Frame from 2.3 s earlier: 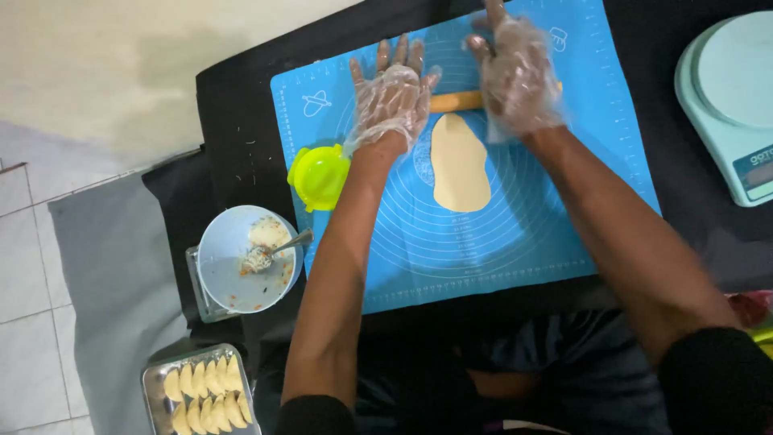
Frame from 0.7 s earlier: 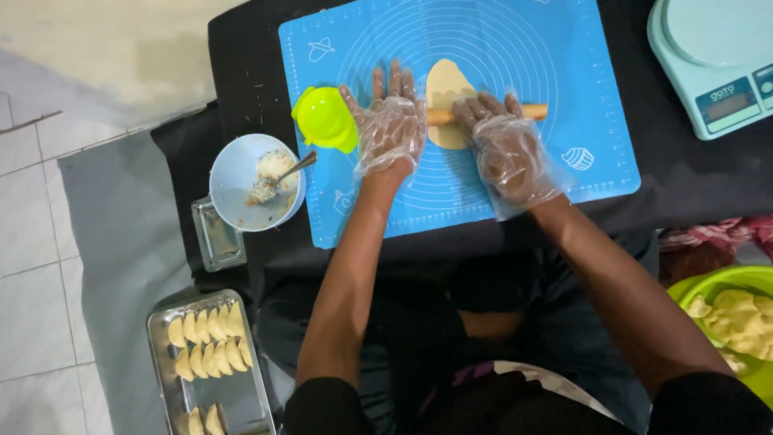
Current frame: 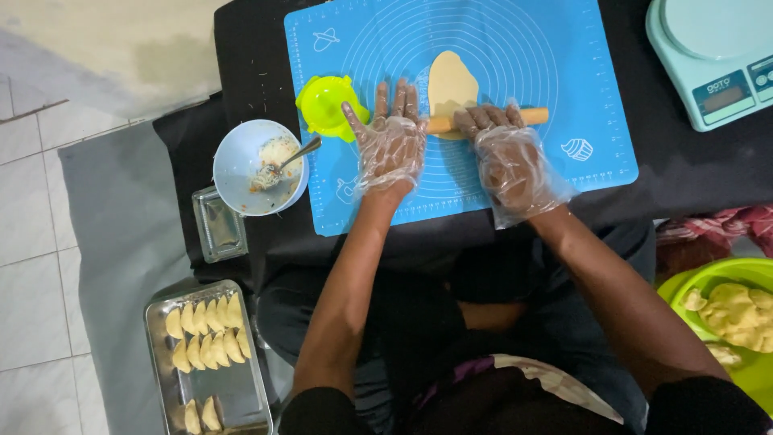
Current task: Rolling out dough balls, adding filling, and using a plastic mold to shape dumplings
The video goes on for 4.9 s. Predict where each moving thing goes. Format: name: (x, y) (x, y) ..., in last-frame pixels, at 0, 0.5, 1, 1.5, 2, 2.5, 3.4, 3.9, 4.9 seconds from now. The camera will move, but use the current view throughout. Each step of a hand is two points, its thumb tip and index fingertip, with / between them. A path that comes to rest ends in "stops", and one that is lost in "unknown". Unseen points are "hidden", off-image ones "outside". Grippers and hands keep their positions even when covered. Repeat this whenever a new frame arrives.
wooden rolling pin: (470, 121) (471, 130) (467, 140) (463, 150) (457, 123) (476, 90) (479, 110) (480, 122) (475, 164)
left hand: (423, 123)/(411, 87) (423, 132)/(414, 101) (418, 143)/(414, 115) (418, 161)/(414, 126) (385, 141)/(404, 124) (423, 90)/(406, 57) (427, 123)/(414, 95) (429, 138)/(415, 110) (452, 186)/(424, 143)
right hand: (471, 150)/(456, 117) (480, 168)/(453, 125) (486, 175)/(454, 132) (487, 188)/(452, 154) (494, 140)/(484, 114) (470, 105)/(463, 63) (490, 125)/(472, 99) (504, 135)/(478, 110) (496, 158)/(506, 151)

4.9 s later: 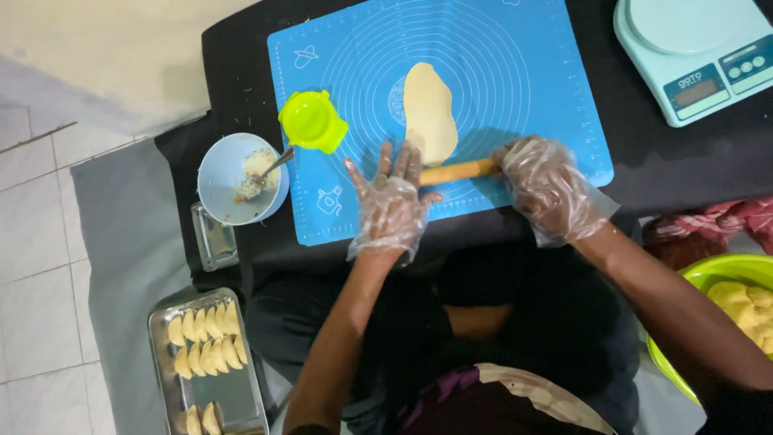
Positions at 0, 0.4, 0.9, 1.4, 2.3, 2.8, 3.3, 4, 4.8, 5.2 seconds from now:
wooden rolling pin: (465, 170) (453, 99) (455, 99) (462, 114) (466, 133) (466, 141) (464, 143) (449, 98) (454, 121) (459, 130)
left hand: (441, 194)/(413, 150) (416, 64)/(394, 30) (408, 82)/(389, 53) (420, 118)/(403, 87) (425, 151)/(409, 117) (428, 163)/(414, 127) (433, 165)/(416, 128) (406, 82)/(380, 52) (417, 124)/(389, 95) (426, 139)/(395, 116)
right hand: (487, 164)/(497, 157) (468, 92)/(470, 88) (454, 111)/(440, 81) (467, 140)/(451, 99) (485, 138)/(467, 120) (489, 146)/(470, 123) (492, 147)/(473, 125) (461, 78)/(471, 90) (464, 127)/(446, 108) (475, 137)/(452, 114)

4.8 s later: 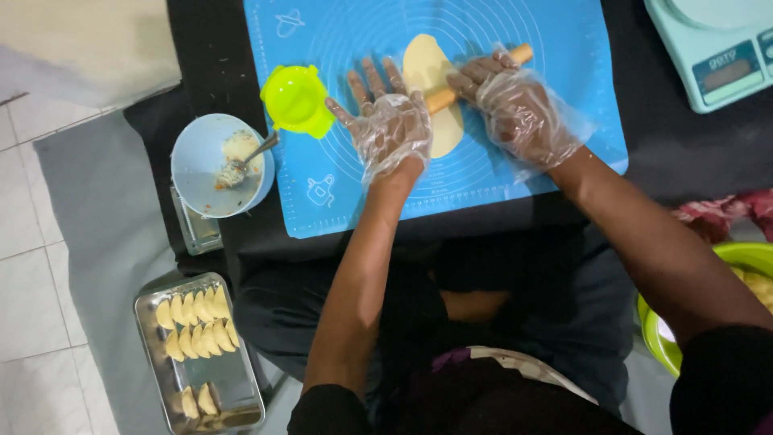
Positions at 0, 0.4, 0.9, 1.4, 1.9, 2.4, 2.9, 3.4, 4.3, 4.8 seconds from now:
wooden rolling pin: (457, 91) (463, 101) (472, 116) (484, 137) (470, 99) (445, 89) (443, 112) (454, 125) (499, 156) (423, 111)
left hand: (416, 95)/(383, 61) (427, 112)/(391, 85) (440, 137)/(409, 104) (458, 159)/(431, 122) (411, 81)/(380, 49) (412, 80)/(382, 54) (439, 115)/(401, 82) (448, 135)/(423, 101) (464, 197)/(443, 163) (416, 175)/(396, 151)
right hand: (469, 97)/(449, 76) (481, 109)/(457, 84) (493, 122)/(474, 98) (494, 134)/(496, 115) (502, 94)/(501, 92) (471, 81)/(453, 59) (487, 94)/(468, 75) (506, 99)/(486, 81) (562, 134)/(539, 105) (433, 63)/(429, 48)

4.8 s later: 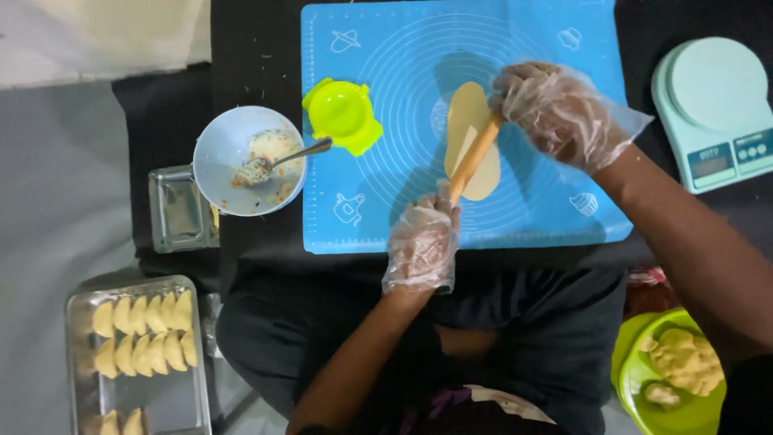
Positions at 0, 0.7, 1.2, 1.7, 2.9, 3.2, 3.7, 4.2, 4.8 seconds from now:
wooden rolling pin: (476, 153) (454, 152) (441, 150) (435, 148) (427, 153) (421, 154) (431, 156) (433, 159) (405, 147)
left hand: (448, 210)/(436, 185) (437, 207)/(420, 183) (429, 207)/(413, 184) (422, 193)/(405, 168) (422, 191)/(409, 175) (423, 189)/(406, 173) (437, 191)/(417, 174) (440, 208)/(430, 198) (406, 182)/(396, 179)
right hand: (502, 114)/(500, 100) (408, 143)/(398, 98) (377, 137)/(382, 80) (370, 127)/(381, 65) (368, 146)/(372, 85) (349, 146)/(358, 78) (397, 131)/(405, 58) (373, 160)/(383, 84) (358, 104)/(379, 30)

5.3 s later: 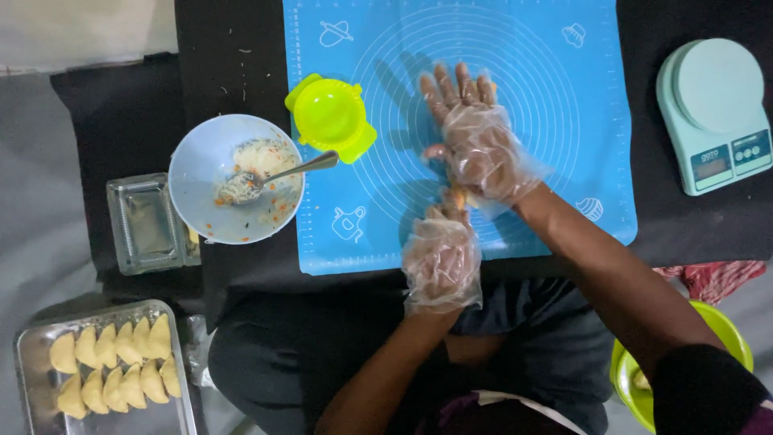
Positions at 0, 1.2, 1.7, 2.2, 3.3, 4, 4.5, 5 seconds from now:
wooden rolling pin: (465, 168) (452, 161) (445, 164) (419, 160) (427, 165) (476, 153) (488, 144) (507, 114)
left hand: (460, 209)/(450, 216) (440, 203)/(424, 208) (447, 220)/(429, 209) (415, 203)/(401, 209) (427, 216)/(410, 211) (448, 171)/(436, 156) (458, 91)/(438, 60) (445, 42)/outside
right hand: (423, 155)/(425, 78) (466, 90)/(488, 11) (381, 162)/(393, 85) (336, 152)/(343, 60) (348, 158)/(353, 62) (509, 119)/(510, 129) (514, 128)/(519, 91) (528, 75)/(546, 28)

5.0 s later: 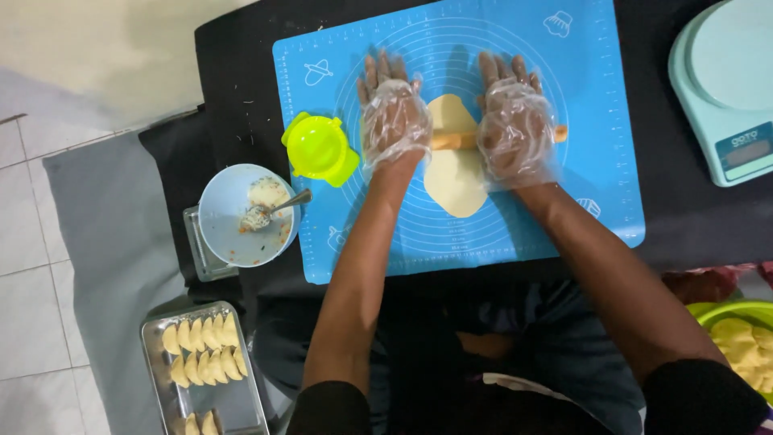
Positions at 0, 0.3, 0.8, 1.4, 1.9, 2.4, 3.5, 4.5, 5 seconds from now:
wooden rolling pin: (481, 139) (482, 124) (481, 106) (480, 88) (459, 166) (452, 173) (458, 174) (412, 171) (457, 155)
left hand: (416, 84)/(394, 51) (415, 56)/(397, 26) (424, 55)/(409, 29) (441, 35)/(432, 8) (487, 88)/(469, 55) (471, 93)/(455, 44) (500, 81)/(460, 30) (411, 83)/(385, 44) (468, 81)/(466, 42)
right hand: (481, 103)/(482, 58) (478, 78)/(479, 39) (478, 32)/(477, 8) (503, 85)/(502, 79) (477, 186)/(476, 194) (469, 222)/(466, 186) (461, 221)/(471, 186) (434, 230)/(431, 207) (492, 194)/(501, 193)

